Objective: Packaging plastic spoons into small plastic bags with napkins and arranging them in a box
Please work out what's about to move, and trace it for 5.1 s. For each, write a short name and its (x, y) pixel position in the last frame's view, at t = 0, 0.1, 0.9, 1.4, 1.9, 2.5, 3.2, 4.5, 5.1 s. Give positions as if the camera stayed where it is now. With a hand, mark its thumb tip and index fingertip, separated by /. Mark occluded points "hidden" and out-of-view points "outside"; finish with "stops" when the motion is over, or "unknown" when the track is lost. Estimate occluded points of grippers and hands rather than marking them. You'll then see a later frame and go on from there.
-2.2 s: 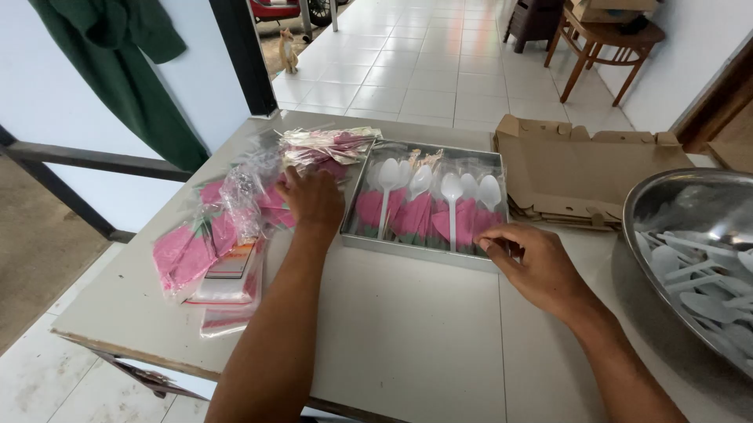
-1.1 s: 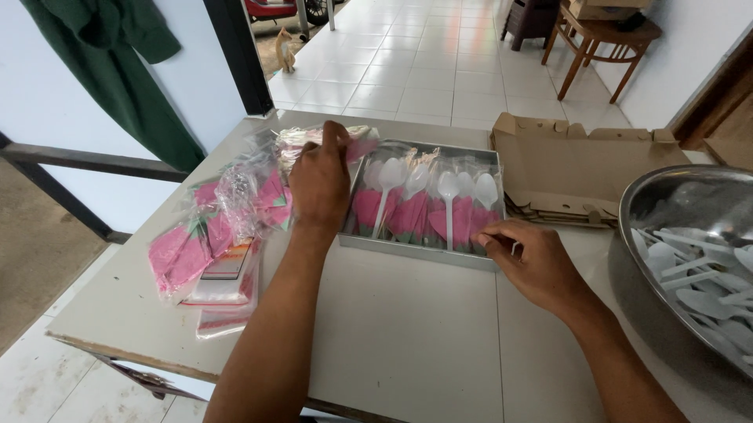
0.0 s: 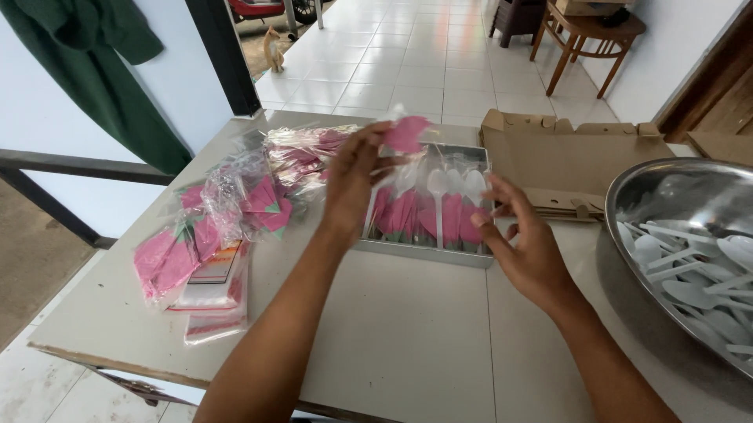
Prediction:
clear plastic bag with pink napkin: (406, 134) (430, 141) (442, 168) (450, 187) (450, 184) (451, 185) (460, 198) (458, 216) (459, 224)
left hand: (374, 138)/(391, 125) (396, 143)/(414, 130) (412, 165)/(408, 144) (406, 181)/(414, 183) (414, 183)/(414, 170) (401, 163)/(397, 139) (477, 237)/(474, 170) (456, 230)/(462, 175) (457, 241)/(470, 191)
right hand: (478, 222)/(490, 179) (480, 219)/(503, 171) (504, 212)/(509, 196) (513, 205)/(519, 202) (512, 204)/(519, 188) (518, 197)/(515, 188) (503, 209)/(508, 199) (501, 222)/(479, 205) (497, 232)/(472, 219)

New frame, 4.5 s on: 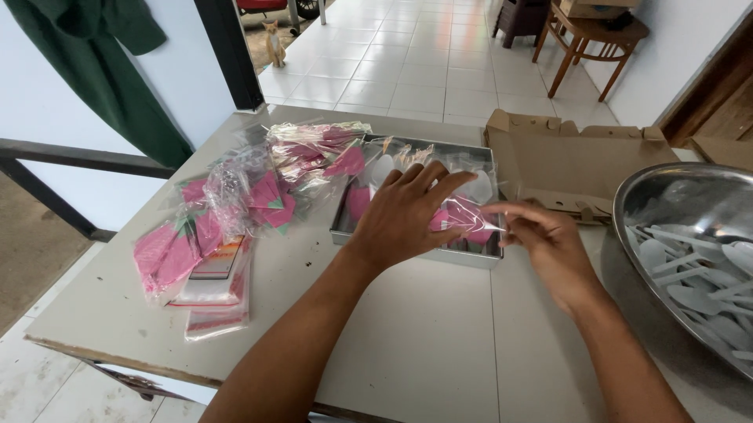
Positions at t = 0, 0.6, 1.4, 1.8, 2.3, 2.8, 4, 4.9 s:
clear plastic bag with pink napkin: (465, 215) (465, 223) (463, 219) (454, 213) (456, 210) (457, 213) (466, 205) (467, 199)
left hand: (462, 230)/(470, 174) (464, 241)/(479, 190) (453, 236)/(463, 199) (447, 222)/(455, 190) (449, 224)/(457, 191) (443, 231)/(457, 191) (454, 222)/(462, 187) (451, 226)/(459, 184)
right hand: (508, 222)/(486, 205) (504, 233)/(478, 218) (511, 229)/(482, 212) (519, 218)/(496, 205) (513, 223)/(494, 215) (493, 225)/(486, 215) (499, 217)/(495, 204) (511, 215)/(520, 174)

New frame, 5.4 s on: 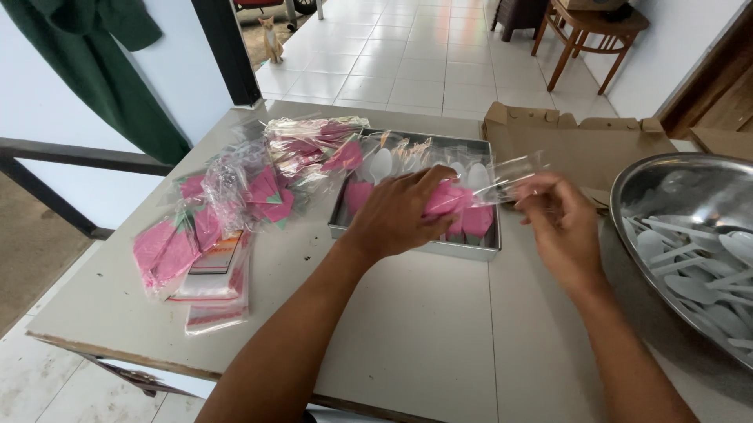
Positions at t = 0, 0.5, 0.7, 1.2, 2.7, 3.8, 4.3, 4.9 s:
left hand: (450, 217)/(455, 178) (453, 216)/(456, 177) (451, 213)/(452, 176) (448, 204)/(439, 172) (447, 216)/(452, 180) (444, 224)/(458, 186) (441, 218)/(450, 178) (441, 219)/(449, 179)
right hand: (522, 195)/(523, 184) (520, 201)/(521, 190) (521, 192)/(523, 186) (517, 195)/(520, 192) (517, 201)/(517, 196) (511, 202)/(520, 182) stops

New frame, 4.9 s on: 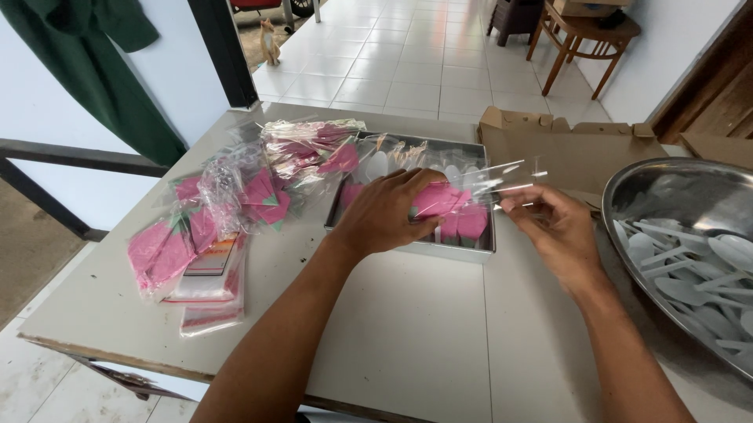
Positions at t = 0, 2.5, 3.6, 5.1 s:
clear plastic bag with pink napkin: (458, 194) (450, 189) (445, 183) (431, 184)
white plastic spoon: hidden hidden (690, 154) (507, 181)
left hand: (436, 222)/(444, 183) (423, 213)/(426, 188) (421, 209)/(424, 181) (410, 207)/(420, 172)
right hand: (504, 206)/(507, 191) outside (672, 137)/(658, 136) (552, 181)/(556, 168)

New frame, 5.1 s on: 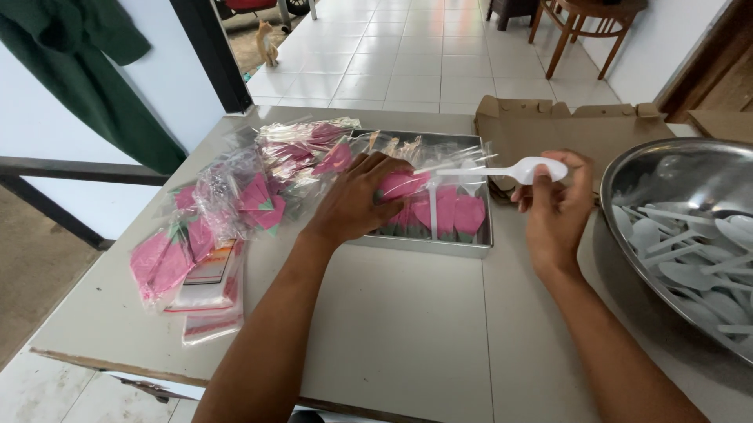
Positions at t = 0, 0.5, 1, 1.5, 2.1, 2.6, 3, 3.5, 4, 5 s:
clear plastic bag with pink napkin: (424, 179) (425, 186) (425, 188) (426, 191) (423, 189) (430, 183) (454, 193) (438, 185) (441, 190) (443, 198)
white plastic spoon: (500, 172) (487, 179) (463, 188) (440, 195) (434, 192) (444, 184) (465, 194) (444, 171) (449, 167) (447, 191)
left hand: (403, 203)/(411, 167) (406, 210)/(417, 173) (409, 212)/(419, 178) (410, 213)/(418, 180) (412, 208)/(416, 176) (421, 214)/(423, 173) (430, 207)/(435, 186) (418, 194)/(422, 166) (435, 197)/(425, 160) (342, 181)/(331, 181)
right hand: (546, 169)/(550, 156) (532, 171)/(530, 164) (515, 175)/(508, 165) (492, 186)/(481, 171) (499, 183)/(487, 175) (488, 190)/(505, 159) (506, 183)/(530, 151) (472, 198)/(490, 159) (455, 212)/(479, 160) (448, 218)/(447, 215)

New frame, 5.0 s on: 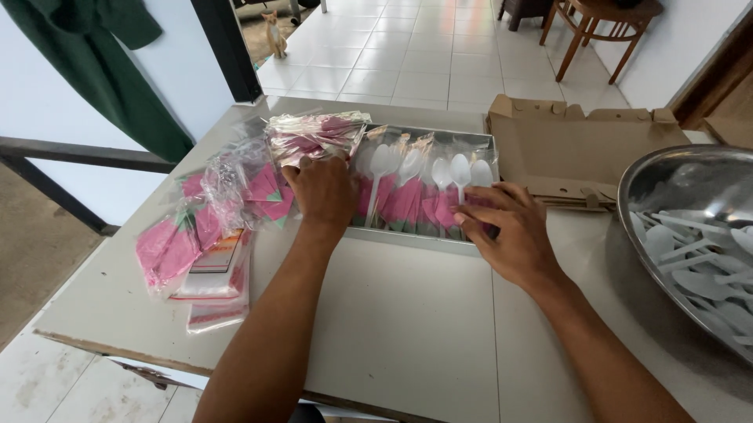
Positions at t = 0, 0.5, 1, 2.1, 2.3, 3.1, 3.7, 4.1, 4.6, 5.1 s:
clear plastic bag with pink napkin: (337, 156) (366, 128) (455, 193) (448, 223) (441, 230) (432, 243) (447, 226) (451, 217) (446, 209) (442, 203)
left hand: (352, 176)/(341, 176) (351, 145)/(354, 135) (445, 178)/(448, 178) (452, 197)/(458, 190) (455, 205)/(456, 197) (453, 235)/(451, 227) (461, 231)/(465, 197) (451, 247)/(465, 193) (443, 231)/(472, 177) (443, 229)/(454, 177)
right hand: (460, 218)/(459, 215) (470, 209)/(472, 172) (506, 189)/(478, 183) (518, 179)/(498, 175) (525, 175)/(517, 160) (485, 211)/(491, 212) (484, 219)/(475, 218) (486, 219)/(473, 211) (488, 215)/(469, 218) (483, 215)/(472, 199)

